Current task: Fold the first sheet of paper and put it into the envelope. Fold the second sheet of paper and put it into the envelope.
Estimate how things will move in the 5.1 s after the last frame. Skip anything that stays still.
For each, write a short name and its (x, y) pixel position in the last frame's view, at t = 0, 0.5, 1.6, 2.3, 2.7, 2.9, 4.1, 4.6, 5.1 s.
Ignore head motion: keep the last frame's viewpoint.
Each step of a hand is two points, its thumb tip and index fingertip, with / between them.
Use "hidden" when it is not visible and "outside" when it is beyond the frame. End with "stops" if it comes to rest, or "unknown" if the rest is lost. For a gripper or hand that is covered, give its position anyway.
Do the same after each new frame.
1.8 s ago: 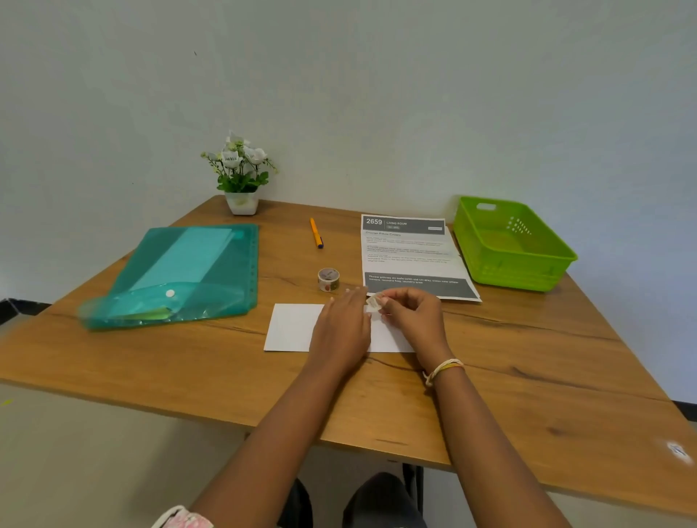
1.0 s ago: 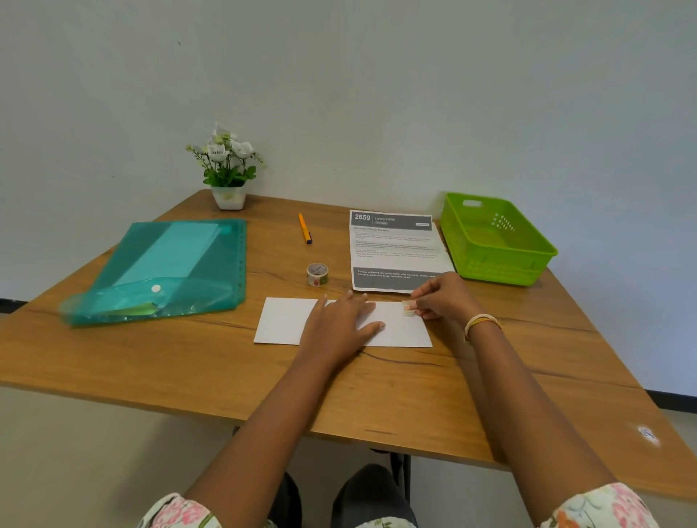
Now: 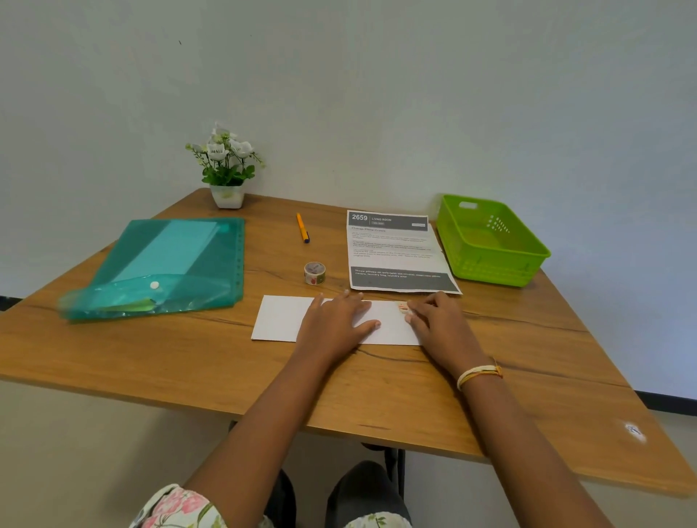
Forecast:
small patterned stamp sticker: (404, 310) hidden (402, 307) (393, 310) (364, 259) (332, 243) hidden hidden hidden
white envelope with stamp: (339, 320) (339, 320) (339, 320) (367, 372) (379, 342) (383, 305) (496, 234) (486, 239) (494, 245)
left hand: (378, 318)/(368, 297) (377, 317)/(366, 295) (376, 318)/(366, 296) (398, 355)/(359, 320) (367, 292)/(358, 295) (356, 274)/(347, 275) (405, 314)/(406, 298) (409, 314)/(403, 300) (380, 303)/(379, 300)
right hand: (410, 312)/(409, 300) (396, 319)/(397, 295) (403, 323)/(407, 305) (426, 323)/(421, 312) (420, 316)/(431, 302) (415, 315)/(412, 320) (512, 235)/(518, 235) (492, 225)/(506, 228) (392, 288)/(390, 275)

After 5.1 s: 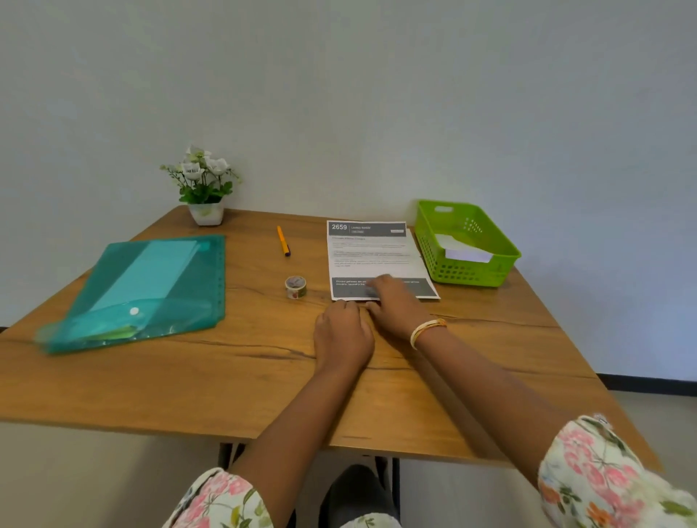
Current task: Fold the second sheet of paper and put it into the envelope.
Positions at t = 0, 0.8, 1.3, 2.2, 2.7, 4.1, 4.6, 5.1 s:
printed sheet with wide grey bands: (377, 258) (375, 262) (372, 327) (372, 335) (384, 331) (397, 344) (386, 344) (386, 344)
left hand: (358, 314)/(357, 311) (328, 321)/(341, 318) (283, 288)/(300, 287) (296, 325)/(298, 304) (298, 326)/(296, 301) (329, 330)/(334, 314) (334, 341)/(335, 327) (327, 338)/(328, 311)
right hand: (370, 298)/(368, 284) (419, 297)/(416, 293) (443, 343)/(449, 341) (361, 347)/(361, 328) (397, 343)/(400, 319) (389, 355)/(391, 328) (343, 366)/(351, 332) (320, 394)/(331, 348)

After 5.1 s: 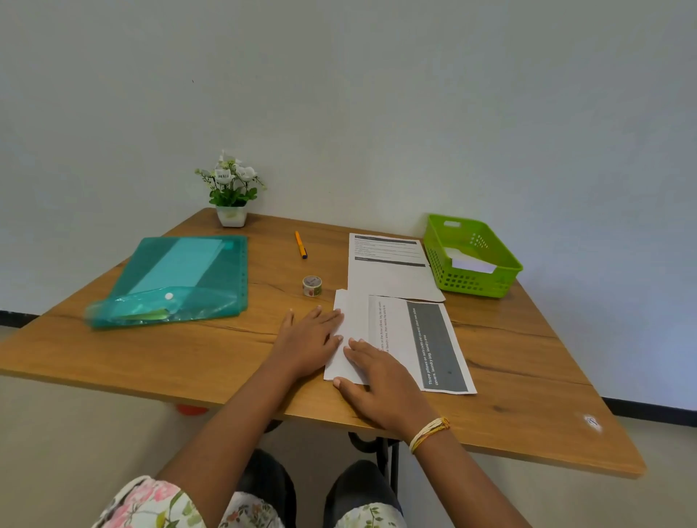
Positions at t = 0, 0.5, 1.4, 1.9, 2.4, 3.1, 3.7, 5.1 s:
printed sheet with wide grey bands: (394, 341) (394, 341) (392, 342) (374, 341) (385, 340) (385, 341) (378, 335) (355, 334)
left hand: (341, 331)/(342, 308) (341, 318)/(340, 298) (322, 332)/(327, 312) (310, 314)/(309, 287) (315, 320)/(322, 298) (346, 347)/(350, 326) (330, 338)/(329, 313) (336, 339)/(333, 312)
right hand: (334, 377)/(345, 340) (335, 378)/(346, 340) (340, 377)/(338, 368) (341, 371)/(343, 361) (341, 364)/(344, 342) (373, 351)/(386, 340) (339, 376)/(367, 338) (385, 336)/(384, 318)

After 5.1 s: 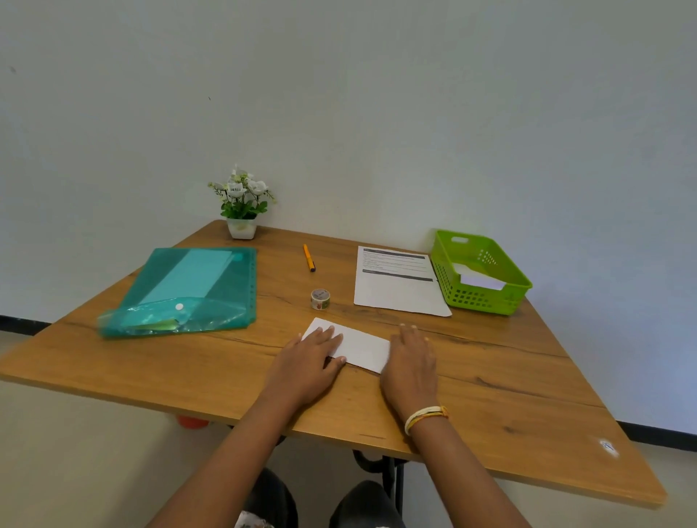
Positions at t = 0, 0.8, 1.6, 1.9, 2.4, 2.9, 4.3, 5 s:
teal plastic folder: (190, 291) (190, 291) (190, 291) (190, 291) (207, 292) (232, 292) (239, 296) (231, 291)
white envelope with yellow flap strip: hidden hidden hidden hidden hidden hidden (233, 287) (246, 309)
left hand: (344, 353)/(341, 326) (332, 343)/(317, 317) (259, 351)/(267, 328) (240, 345)/(252, 332) (235, 346)/(246, 336) (230, 331)/(231, 309) (228, 336)/(211, 318) (224, 330)/(209, 327)
right hand: (394, 351)/(392, 332) (376, 350)/(399, 334) (358, 346)/(362, 335) (258, 317)/(257, 303) (267, 304)/(268, 290) (314, 324)/(300, 305) (254, 314)/(248, 302) (315, 315)/(314, 309)

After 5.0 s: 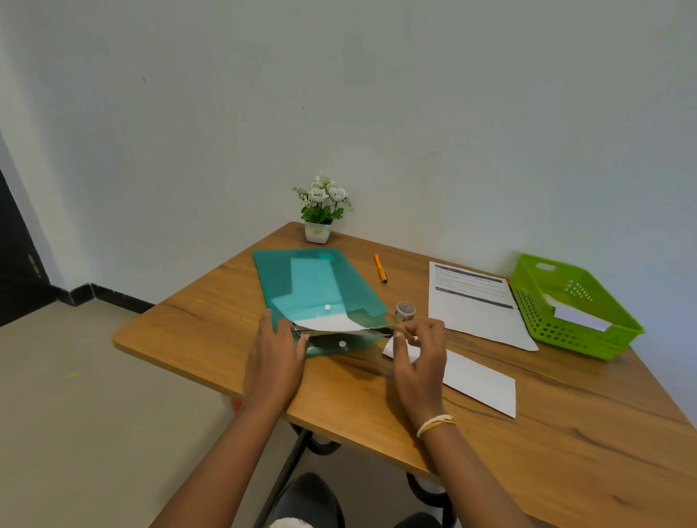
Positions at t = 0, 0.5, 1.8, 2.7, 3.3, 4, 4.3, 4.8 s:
teal plastic folder: (317, 296) (315, 293) (303, 286) stops
white envelope with yellow flap strip: (330, 316) (426, 322) (333, 303) (376, 295) (349, 312) (355, 319) stops
left hand: (305, 333)/(291, 327) (316, 343)/(318, 334) (356, 353)/(360, 345) (329, 317)/(347, 317) (336, 332)/(314, 293) (377, 376)/(370, 346) (375, 371)/(367, 351) (383, 372)/(378, 347)
right hand: (398, 332)/(398, 325) (499, 335)/(495, 333) (381, 342)/(380, 323) (404, 335)/(418, 306) (366, 370)/(366, 339) (379, 353)/(379, 329) (416, 352)/(433, 333) (426, 376)/(454, 356)

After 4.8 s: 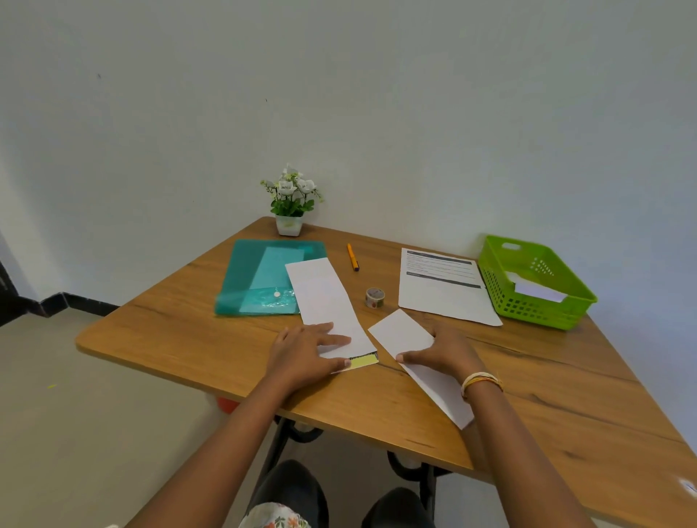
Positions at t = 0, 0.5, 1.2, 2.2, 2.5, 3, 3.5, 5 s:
printed sheet with wide grey bands: (424, 361) (421, 368) (408, 368) (378, 376) (377, 374) (388, 357) hidden hidden
white envelope with yellow flap strip: (328, 307) (330, 299) (330, 306) (347, 311) (350, 312) (357, 317) (366, 322) (368, 330)
left hand: (351, 355)/(347, 332) (357, 335)/(355, 342) (362, 340)/(363, 332) (365, 348)/(367, 334) (365, 349)/(368, 335) (370, 351)/(375, 343) (387, 367)/(381, 357) (359, 392)/(368, 361)
right hand: (394, 357)/(422, 336) (404, 351)/(405, 351) (392, 345)/(396, 344) (375, 371)/(382, 354) (378, 385)/(384, 350) (378, 357)/(391, 335) (396, 368)/(393, 356) (407, 388)/(403, 367)

